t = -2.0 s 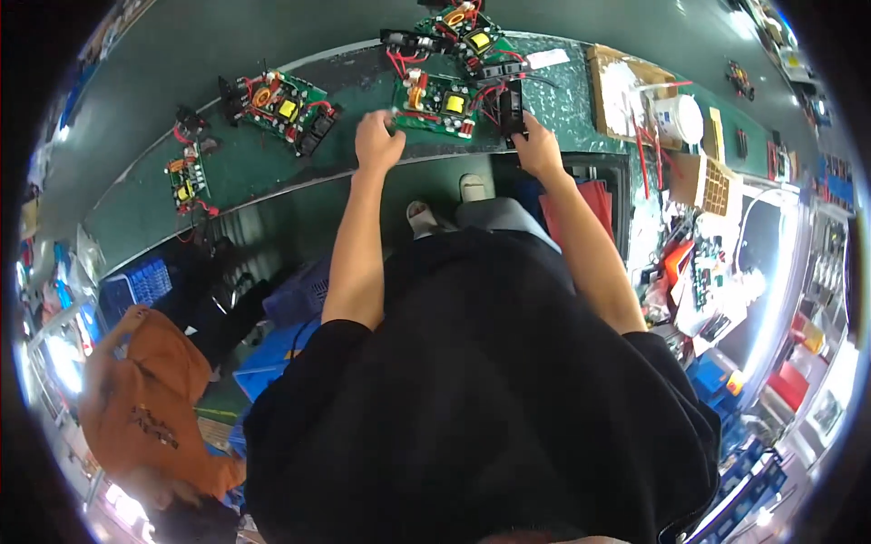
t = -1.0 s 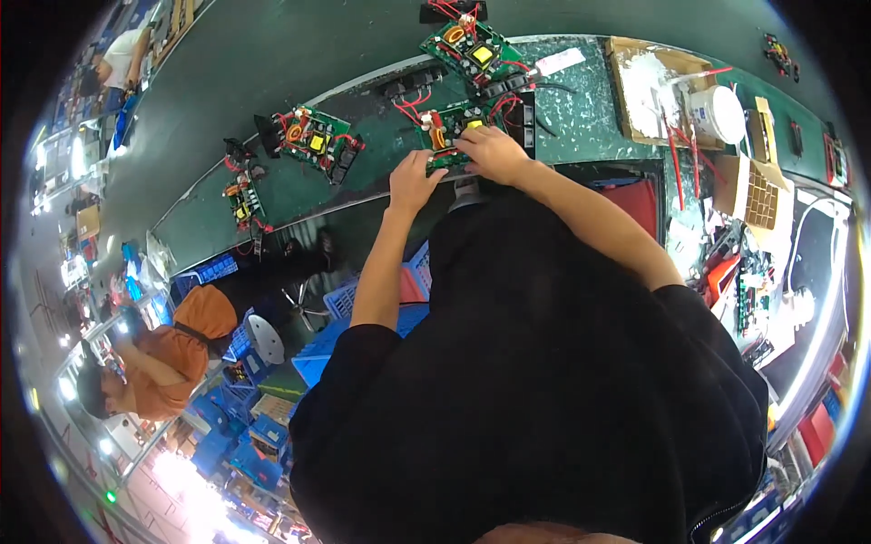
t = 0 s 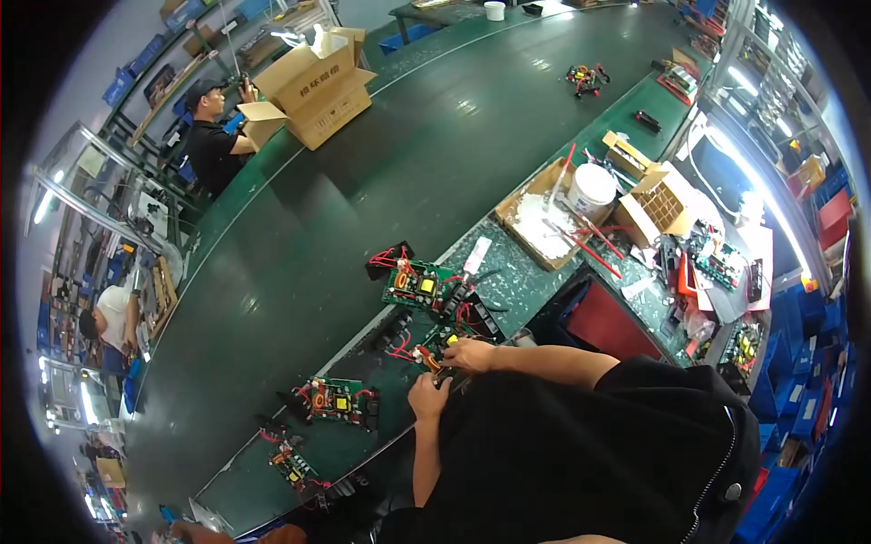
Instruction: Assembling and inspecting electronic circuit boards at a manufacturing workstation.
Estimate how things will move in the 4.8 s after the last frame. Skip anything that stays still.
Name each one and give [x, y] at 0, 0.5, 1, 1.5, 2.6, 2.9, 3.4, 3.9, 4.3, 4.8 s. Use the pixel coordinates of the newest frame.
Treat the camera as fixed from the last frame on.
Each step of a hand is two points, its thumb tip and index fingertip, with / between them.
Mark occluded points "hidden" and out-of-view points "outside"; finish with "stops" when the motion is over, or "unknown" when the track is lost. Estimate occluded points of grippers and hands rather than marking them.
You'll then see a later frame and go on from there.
green circuit board assembly with black panels: [440, 347] [438, 348] [452, 343] [457, 336] [446, 348] [444, 350] [445, 349] [441, 352] [475, 341] [475, 341]
white glue tube: [478, 254] [478, 254] [478, 254] [473, 241] [497, 349] [494, 348] [486, 345] [480, 349] [523, 346] [505, 322]
left hand: [452, 377]/[437, 378] [459, 375]/[433, 376] [483, 354]/[452, 337] [457, 350]/[446, 342] [475, 305]/[473, 288] [475, 319]/[474, 285] [468, 320]/[473, 288] [465, 314]/[460, 295] [468, 337]/[458, 334] [491, 358]/[488, 350]
right hand: [461, 369]/[444, 363] [458, 366]/[443, 365] [489, 290]/[496, 289] [465, 261]/[477, 256] [486, 351]/[491, 345] [487, 348]/[492, 343] [482, 345]/[485, 340] [481, 345]/[483, 342] [524, 348]/[530, 343] [510, 327]/[509, 321]

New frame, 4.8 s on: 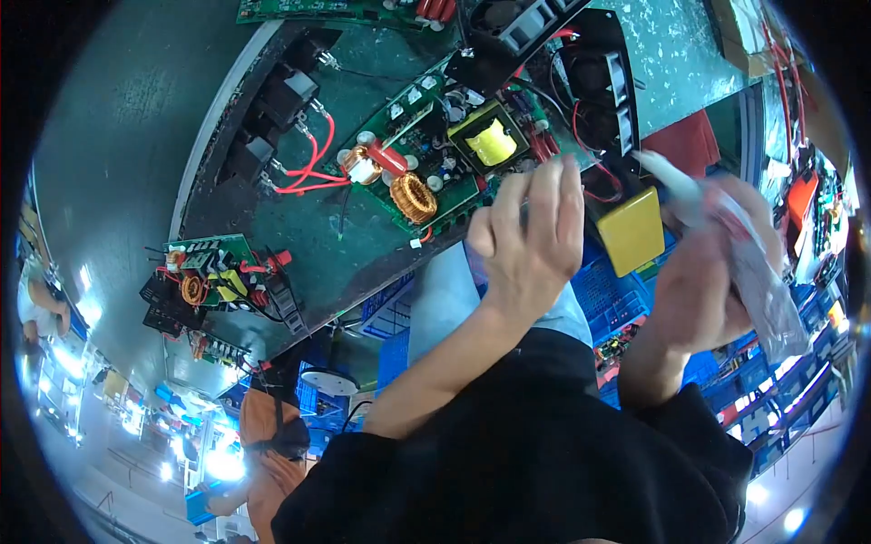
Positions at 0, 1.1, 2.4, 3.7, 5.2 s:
green circuit board assembly with black panels: [446, 152] [452, 151] [455, 165] stops
white glue tube: [742, 258] [603, 183] [579, 201] [625, 167] [593, 200]
left hand: [562, 186]/[561, 162] [581, 211]/[574, 189] [580, 224]/[582, 204] stops
right hand: [708, 220]/[697, 179] [569, 140]/[577, 132] [576, 173]/[581, 138] [580, 143]/[585, 147] [573, 149]/[590, 148]

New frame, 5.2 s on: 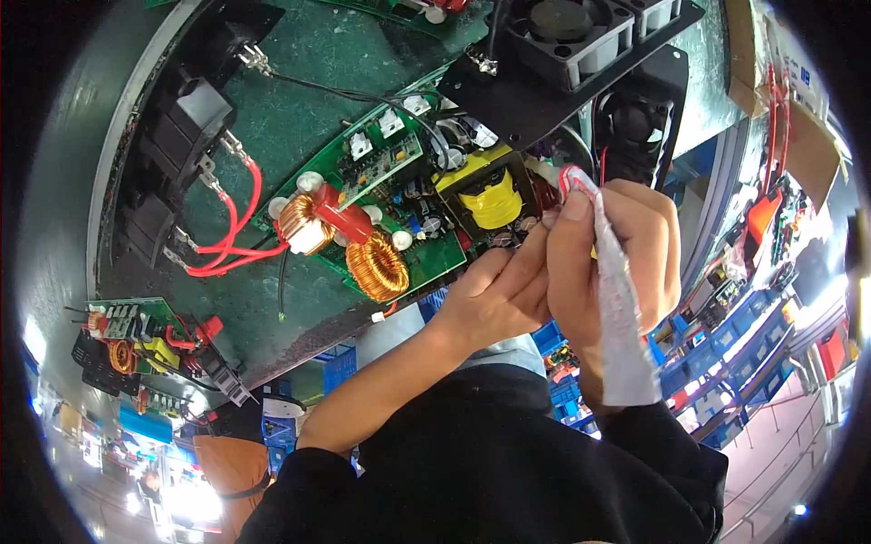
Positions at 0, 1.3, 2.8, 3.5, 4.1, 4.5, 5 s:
green circuit board assembly with black panels: [419, 199] [419, 191] [436, 144] [386, 148] [312, 426] [143, 457] [154, 382]
white glue tube: [616, 286] [621, 286] [702, 92] [705, 112] stops
left hand: [556, 267]/[563, 240] [550, 262]/[567, 236] [435, 210]/[400, 194] [323, 201]/[346, 196] [279, 390]/[268, 357] [144, 451]/[136, 435] [123, 367]/[126, 358]
right hand: [577, 199]/[598, 200] [585, 197]/[606, 203] [645, 66]/[651, 75] [502, 62]/[483, 68] [544, 434]/[450, 408] [175, 482]/[164, 465] [182, 405]/[184, 407]

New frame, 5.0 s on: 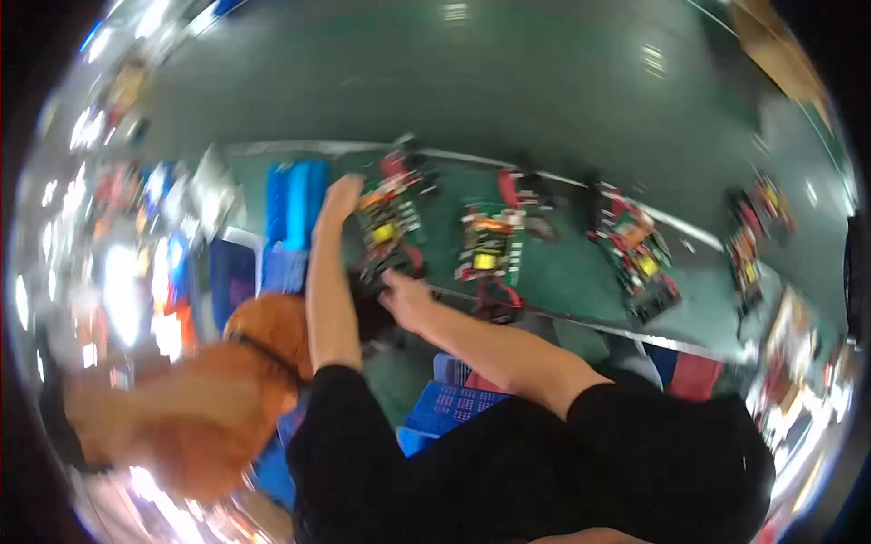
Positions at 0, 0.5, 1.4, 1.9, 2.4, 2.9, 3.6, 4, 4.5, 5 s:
green circuit board assembly with black panels: [388, 220] [434, 222] stops
green circuit board assembly with black panels: [744, 261] [744, 261] [732, 250] [729, 277] [675, 273] [640, 283] [658, 281] [654, 281] [660, 286] [664, 289]
green circuit board assembly with black panels: [772, 201] [772, 201] [772, 201] [772, 201] [772, 201] [730, 183] [739, 239] stops
green circuit board assembly with black panels: [636, 249] [636, 249] [585, 239] [603, 262] stops
left hand: [367, 171]/[369, 173] [419, 142]/[412, 135] [579, 306]/[586, 294] [697, 266]/[698, 276] [659, 294]/[649, 288] [629, 299]/[616, 294] [650, 309]/[619, 292] [644, 343]/[620, 306] [645, 332]/[629, 316] [689, 296]/[693, 279]
right hand: [394, 265]/[389, 267] [664, 251]/[661, 246] [731, 264]/[726, 262] [726, 304]/[719, 300] [747, 216]/[746, 232] [741, 211]/[736, 215] [688, 306]/[687, 301] [651, 324]/[648, 320] [680, 320]/[675, 323] [732, 322]/[728, 326]

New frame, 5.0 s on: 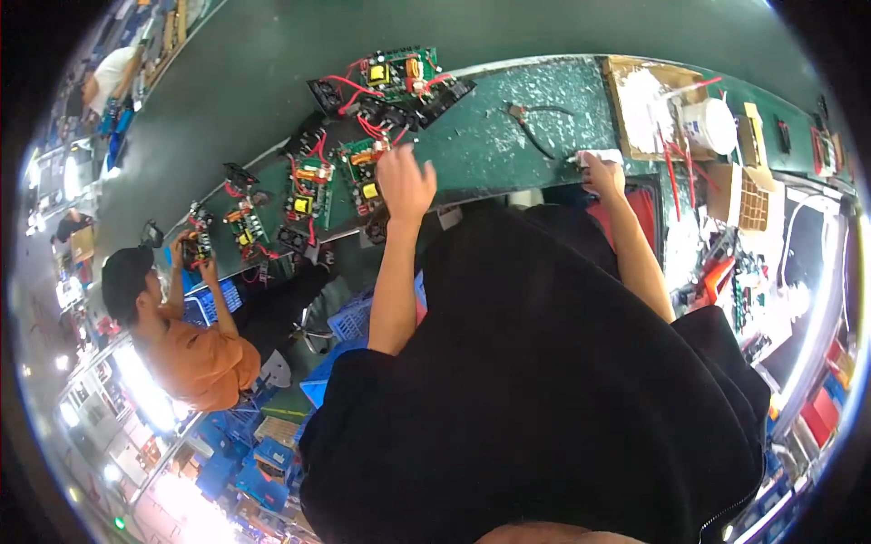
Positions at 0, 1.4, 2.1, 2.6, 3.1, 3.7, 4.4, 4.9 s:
green circuit board assembly with black panels: [400, 73] [428, 105] [469, 132] [467, 155] [467, 148] [462, 150] [461, 152] [476, 164]
left hand: [423, 167]/[398, 152] [450, 158]/[454, 149] [465, 191]/[465, 179] [435, 197]/[442, 186] [437, 213]/[444, 199] [438, 198]/[410, 190] [439, 174]/[431, 180] [455, 119]/[457, 112]
right hand: [577, 153]/[581, 161] [450, 113]/[436, 122] [487, 160]/[475, 161] [485, 194]/[482, 195] [533, 183]/[533, 183] [490, 192]/[489, 198] [497, 131]/[497, 129] [482, 95]/[487, 95]

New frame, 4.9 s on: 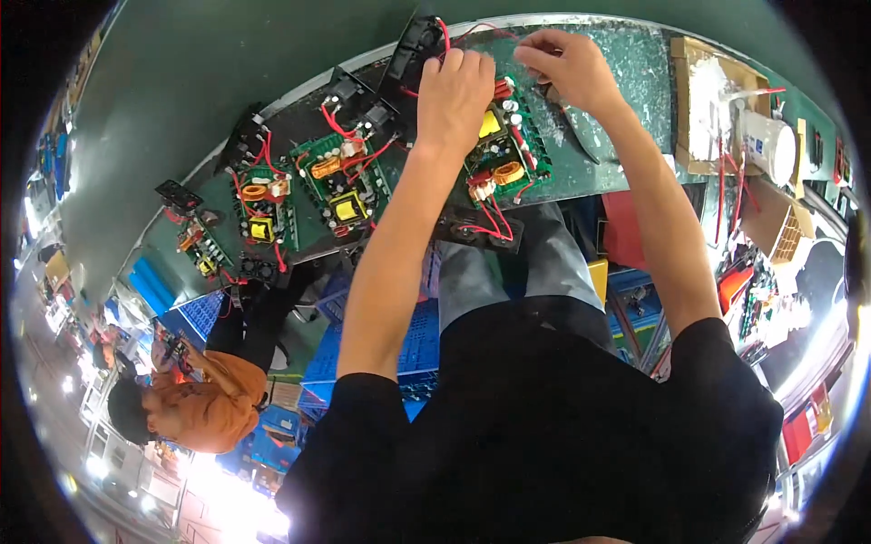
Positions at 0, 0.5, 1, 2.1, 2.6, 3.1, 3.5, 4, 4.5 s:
green circuit board assembly with black panels: [501, 143] [492, 148] [479, 120] [481, 115] [483, 111] [505, 110] [510, 111] stops
left hand: [478, 83]/[483, 73] [466, 79]/[461, 70] [436, 54]/[440, 56] [466, 44]/[442, 43] [403, 28]/[410, 29] [476, 72]/[467, 61] [483, 63]/[473, 57] [490, 118]/[485, 102] [497, 127]/[489, 114]
right hand: [523, 53]/[527, 51] [515, 55]/[512, 53] [503, 58]/[500, 51] [485, 36]/[480, 36] [494, 27]/[489, 24] [487, 44]/[484, 41] [491, 45]/[488, 44] [497, 65]/[496, 57] [503, 68]/[505, 58]

